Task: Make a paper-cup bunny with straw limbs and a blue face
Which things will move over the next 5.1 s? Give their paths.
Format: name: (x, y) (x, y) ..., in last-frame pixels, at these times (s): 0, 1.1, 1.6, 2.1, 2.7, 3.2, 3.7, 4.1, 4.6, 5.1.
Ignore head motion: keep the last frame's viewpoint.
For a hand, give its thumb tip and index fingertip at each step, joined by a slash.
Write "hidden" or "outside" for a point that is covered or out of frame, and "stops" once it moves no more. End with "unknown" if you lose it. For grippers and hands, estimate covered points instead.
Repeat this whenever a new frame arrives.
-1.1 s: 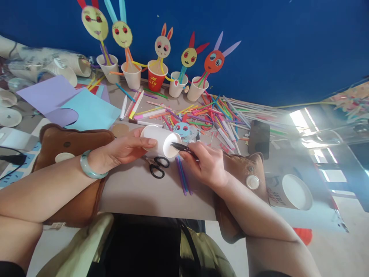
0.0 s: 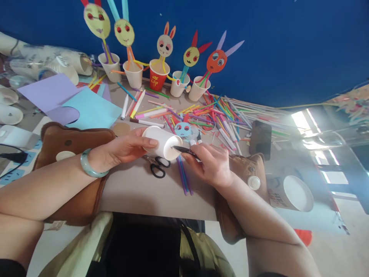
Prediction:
small dark thread snips: (186, 151) (184, 155) (183, 156) (183, 157) (182, 159) (183, 156) (184, 152) (184, 152) (186, 162) (184, 152)
left hand: (160, 143)/(167, 142) (159, 149)/(164, 148) (158, 150)/(162, 149) (158, 150)/(165, 149) (158, 152)/(167, 150) (157, 148)/(166, 144) (161, 147)/(170, 140) (161, 146)/(170, 140) (160, 144)/(168, 138) (157, 144)/(161, 139)
right hand: (183, 153)/(190, 156) (182, 159)/(188, 158) (182, 159)/(189, 159) (181, 160)/(188, 161) (182, 161)/(189, 161) (182, 159)/(188, 161) (181, 156)/(187, 161) (182, 156)/(186, 161) (185, 166)/(185, 167) (182, 157)/(187, 161)

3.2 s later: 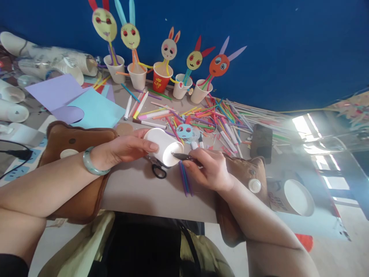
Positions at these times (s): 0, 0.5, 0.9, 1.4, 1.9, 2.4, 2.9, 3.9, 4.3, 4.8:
small dark thread snips: (185, 157) (186, 153) (186, 153) (189, 163) (186, 153) (185, 154) (184, 154) (194, 151) (195, 150) (181, 155)
left hand: (160, 148)/(169, 145) (165, 148)/(173, 141) (164, 147)/(173, 141) (164, 145)/(171, 139) (160, 145)/(164, 140) (159, 147)/(159, 141) (158, 147)/(159, 142) (165, 152)/(170, 144) (168, 150)/(173, 145) (168, 158)/(168, 157)
right hand: (184, 160)/(190, 162) (184, 157)/(189, 162) (184, 157)/(188, 162) (188, 166)/(187, 168) (184, 158)/(189, 163) (183, 157)/(188, 164) (182, 158)/(187, 164) (180, 155)/(191, 153) (182, 152)/(186, 147) (172, 160)/(174, 139)

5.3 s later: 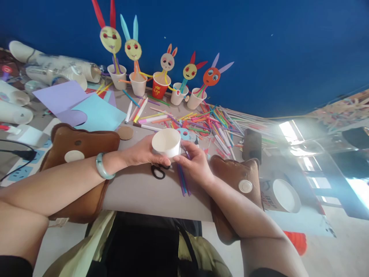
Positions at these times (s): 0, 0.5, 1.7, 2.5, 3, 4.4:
white paper cup: (166, 145) (155, 128) (150, 124) (161, 137) hidden (163, 135)
small dark thread snips: (184, 153) (186, 145) (172, 152) (191, 149) (183, 152) (182, 149)
left hand: (172, 164)/(175, 137) (158, 134)/(165, 121) (162, 132)/(159, 114) (165, 153)/(167, 122) unknown
right hand: (174, 156)/(175, 141) (183, 148)/(184, 142) (175, 155)/(172, 148) (186, 152)/(187, 146) (181, 155)/(179, 151) (182, 154)/(182, 150)

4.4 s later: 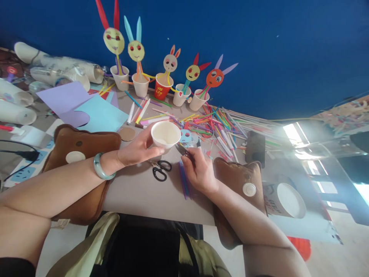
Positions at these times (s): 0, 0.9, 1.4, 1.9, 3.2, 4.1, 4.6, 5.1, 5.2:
left hand: (166, 150)/(171, 125) (169, 155)/(169, 128) (168, 154)/(164, 128) (170, 153)/(166, 128) (170, 155)/(169, 129) stops
right hand: (184, 156)/(184, 152) (180, 160)/(180, 156) (182, 159)/(181, 155) (182, 158)/(180, 155) (179, 157)/(181, 162) (179, 156)/(181, 161) (180, 158)/(181, 157) stops

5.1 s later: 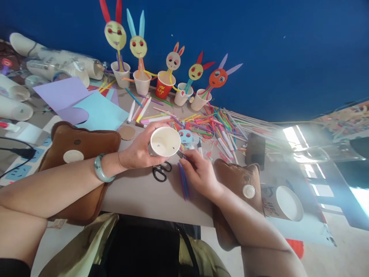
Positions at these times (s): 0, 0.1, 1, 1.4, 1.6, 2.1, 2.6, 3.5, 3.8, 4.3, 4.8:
left hand: (168, 158)/(170, 128) (170, 159)/(169, 128) (170, 163)/(172, 128) (169, 162)/(173, 128) (167, 160)/(173, 128) (168, 157)/(172, 129) (169, 156)/(172, 130) (169, 159)/(173, 129) (168, 160)/(173, 132) (169, 162)/(173, 135) (168, 162)/(172, 136)

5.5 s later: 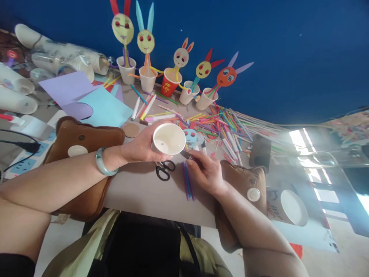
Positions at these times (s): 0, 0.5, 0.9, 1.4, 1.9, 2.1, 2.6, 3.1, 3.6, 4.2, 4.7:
white paper cup: (168, 140) (169, 143) (169, 144) (169, 143) (171, 146) (170, 143) (168, 150) (168, 154) (168, 155) (168, 154) (174, 151)
small dark thread snips: (189, 156) (193, 156) (192, 157) (192, 156) (200, 153) (193, 155) (188, 153) (184, 157) (183, 158) (181, 157) (215, 147)
left hand: (173, 160)/(177, 124) (172, 163)/(179, 130) (172, 162)/(179, 133) (171, 160)/(177, 130) (173, 156)/(182, 133) (174, 154)/(178, 130) (171, 160)/(176, 140) (170, 162)/(176, 146) (171, 164)/(175, 148) (170, 163)/(175, 147) (175, 168)/(181, 139)
right hand: (187, 159)/(185, 154) (188, 158)/(187, 153) (188, 158)/(186, 153) (187, 158)/(186, 155) (191, 154)/(194, 158) (186, 159)/(191, 155) (185, 156)/(188, 151) (182, 160)/(187, 157) (181, 161)/(186, 161) (182, 161)/(187, 163) (197, 156)/(207, 157)

